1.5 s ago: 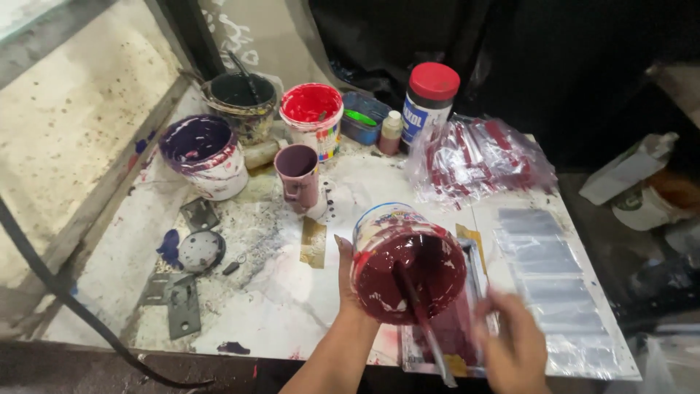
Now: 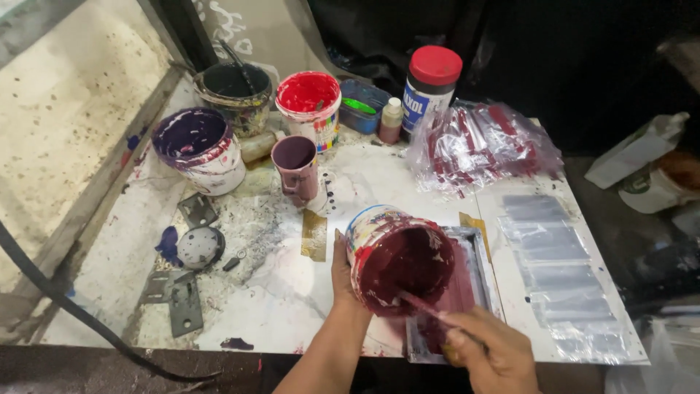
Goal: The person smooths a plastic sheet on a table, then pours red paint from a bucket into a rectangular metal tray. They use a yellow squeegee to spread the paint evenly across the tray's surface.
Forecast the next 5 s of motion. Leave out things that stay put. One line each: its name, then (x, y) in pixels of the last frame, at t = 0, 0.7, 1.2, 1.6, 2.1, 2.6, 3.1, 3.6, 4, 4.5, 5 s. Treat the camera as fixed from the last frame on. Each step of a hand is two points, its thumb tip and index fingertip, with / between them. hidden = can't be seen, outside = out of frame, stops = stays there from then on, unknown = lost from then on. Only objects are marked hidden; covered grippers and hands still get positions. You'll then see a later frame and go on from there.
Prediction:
maroon paint bucket: (400, 260) (407, 259) (408, 263) stops
paint-coated stirring stick: (437, 315) (441, 302) (454, 270) (452, 274) (434, 305) (439, 292) (454, 292) (435, 304) (435, 297) (460, 282) (437, 308)
left hand: (340, 230)/(372, 227) (352, 224)/(375, 226) (354, 225)/(376, 229) stops
right hand: (453, 337)/(442, 315) (452, 322)/(444, 303) (469, 302)/(466, 283) (459, 304)/(457, 287) (444, 325)/(438, 310) (458, 322)/(453, 297) (462, 314)/(457, 303) (458, 326)/(446, 309) (464, 326)/(454, 305) (469, 311)/(468, 288) (453, 328)/(442, 314)

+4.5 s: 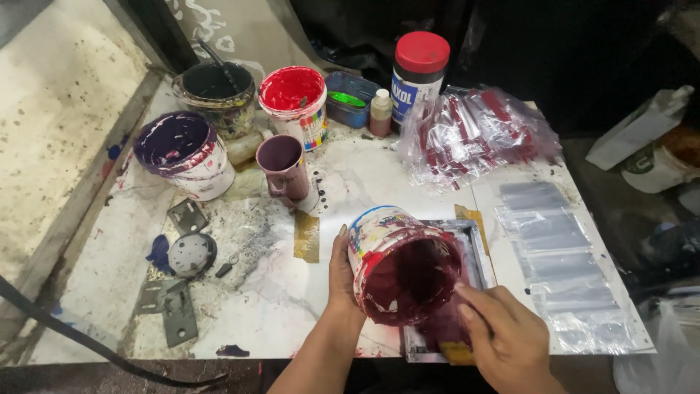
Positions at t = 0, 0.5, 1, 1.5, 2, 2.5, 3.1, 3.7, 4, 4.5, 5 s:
paint-coated stirring stick: (453, 280) (430, 308) (416, 297) (445, 300) (432, 301) (459, 284) (435, 301) (432, 309) (452, 282) (450, 282) (444, 300)
right hand: (463, 309)/(461, 286) (447, 328)/(435, 313) (435, 325)/(424, 304) (449, 324)/(445, 309) (465, 326)/(448, 307) (468, 313)/(463, 291) (470, 325)/(453, 308) (458, 329)/(444, 320) (469, 320)/(465, 295) (468, 320)/(462, 296) (456, 328)/(447, 310)

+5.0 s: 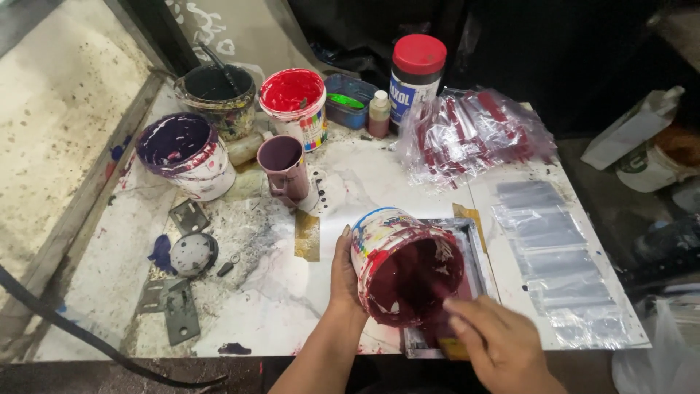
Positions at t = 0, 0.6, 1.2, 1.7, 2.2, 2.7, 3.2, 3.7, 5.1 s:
paint-coated stirring stick: (443, 295) (453, 282) (432, 302) (460, 281) (432, 307) (458, 283) (435, 306) (456, 285) (449, 289)
right hand: (454, 323)/(446, 305) (474, 311)/(464, 290) (463, 328)/(447, 310) (473, 309)/(467, 290) (455, 330)/(441, 317) (472, 311)/(465, 290) (454, 329)/(440, 319) (480, 314)/(469, 294) (469, 325)/(461, 307)

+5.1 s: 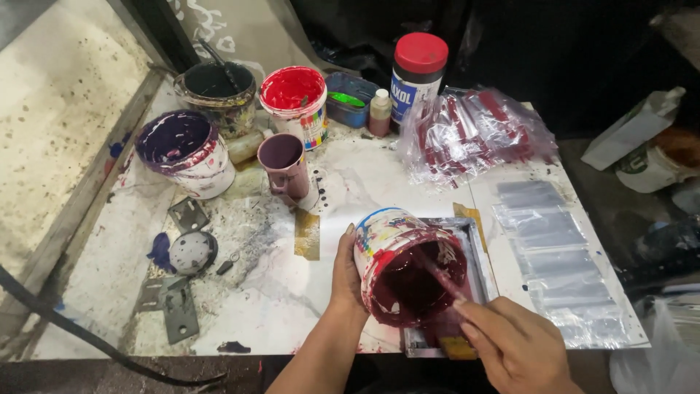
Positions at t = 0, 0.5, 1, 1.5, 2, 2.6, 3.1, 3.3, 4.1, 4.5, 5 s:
maroon paint bucket: (411, 267) (410, 267) (409, 264) (410, 264) (406, 263) (398, 255) (399, 254) (399, 254) (387, 244) (377, 247) (379, 249)
paint-coated stirring stick: (451, 288) (452, 285) (441, 292) (451, 299) (444, 293) (461, 282) (474, 294) (468, 283) (531, 258) (497, 272) (491, 271)
left hand: (354, 226)/(382, 228) (352, 226)/(381, 229) (352, 223)/(382, 226) (354, 224)/(379, 226) (350, 222)/(378, 224) (342, 222)/(369, 220) (343, 224)/(371, 220) (341, 222)/(369, 219) (333, 224)/(359, 217) (322, 229)/(345, 222) (324, 228)/(347, 221)
right hand: (470, 324)/(462, 306) (458, 311)/(455, 293) (475, 318)/(458, 300) (461, 316)/(451, 302) (480, 324)/(463, 301) (526, 312)/(508, 299) (504, 308)/(484, 300) (514, 312)/(498, 294) (616, 286)/(600, 284) (546, 288)/(530, 284) (538, 291)/(524, 284)

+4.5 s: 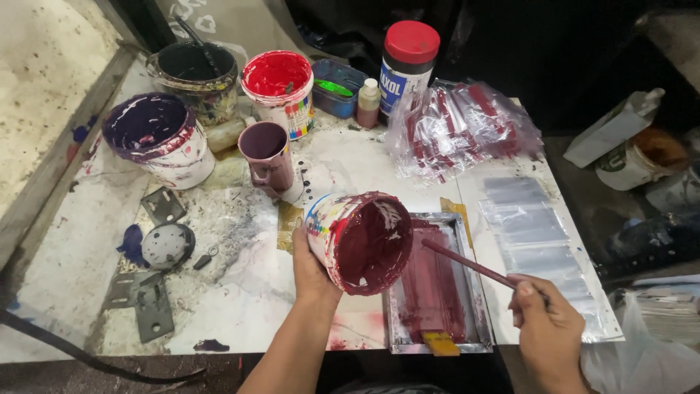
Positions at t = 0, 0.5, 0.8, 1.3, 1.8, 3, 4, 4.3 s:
maroon paint bucket: (360, 242) (361, 244) (364, 244) (362, 242) (384, 239) (349, 161) stops
paint-coated stirring stick: (479, 268) (474, 268) (475, 273) (490, 266) (422, 280) (368, 158) stops
yellow squeegee: (441, 344) (441, 344) (441, 344) (441, 344) (441, 344) (441, 344) (432, 323) (429, 317)
left hand: (303, 223)/(327, 216) (305, 222)/(330, 215) (306, 221)/(331, 215) (306, 222)/(328, 214) (323, 211)/(348, 206) (309, 172)/(316, 170) (400, 310)/(396, 280) (416, 333)/(398, 282)
right hand: (526, 284)/(511, 280) (519, 287)/(505, 280) (515, 289)/(501, 282) (536, 292)/(526, 278) (459, 312)/(448, 295) (404, 147)/(376, 163) (438, 333)/(432, 323) (437, 321)/(432, 320)

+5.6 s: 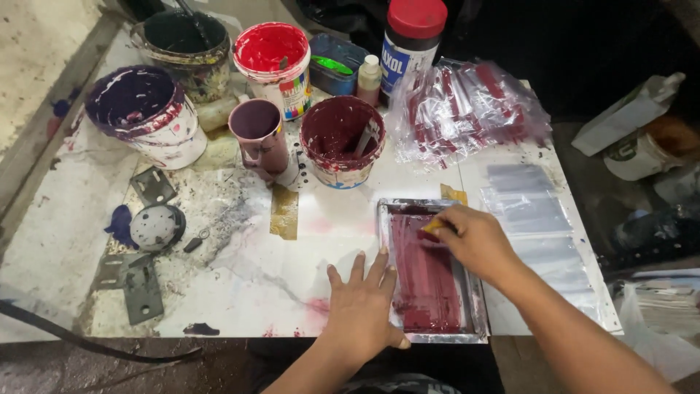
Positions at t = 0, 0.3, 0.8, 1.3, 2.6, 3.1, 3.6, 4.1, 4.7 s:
yellow squeegee: (434, 227) (427, 234) (425, 215) (421, 219) (438, 326) (422, 229) (420, 229) (417, 222) (438, 313)
left hand: (408, 348)/(393, 269) (408, 348)/(392, 271) (409, 348)/(392, 271) (432, 343)/(395, 273) stops
right hand: (438, 231)/(433, 227) (428, 235)/(426, 233) (429, 219)/(425, 219) (428, 223)/(427, 223) (446, 329)/(448, 333) (425, 231)/(420, 227) (423, 231)/(421, 228) (420, 223)/(420, 222) (435, 306)/(433, 310)

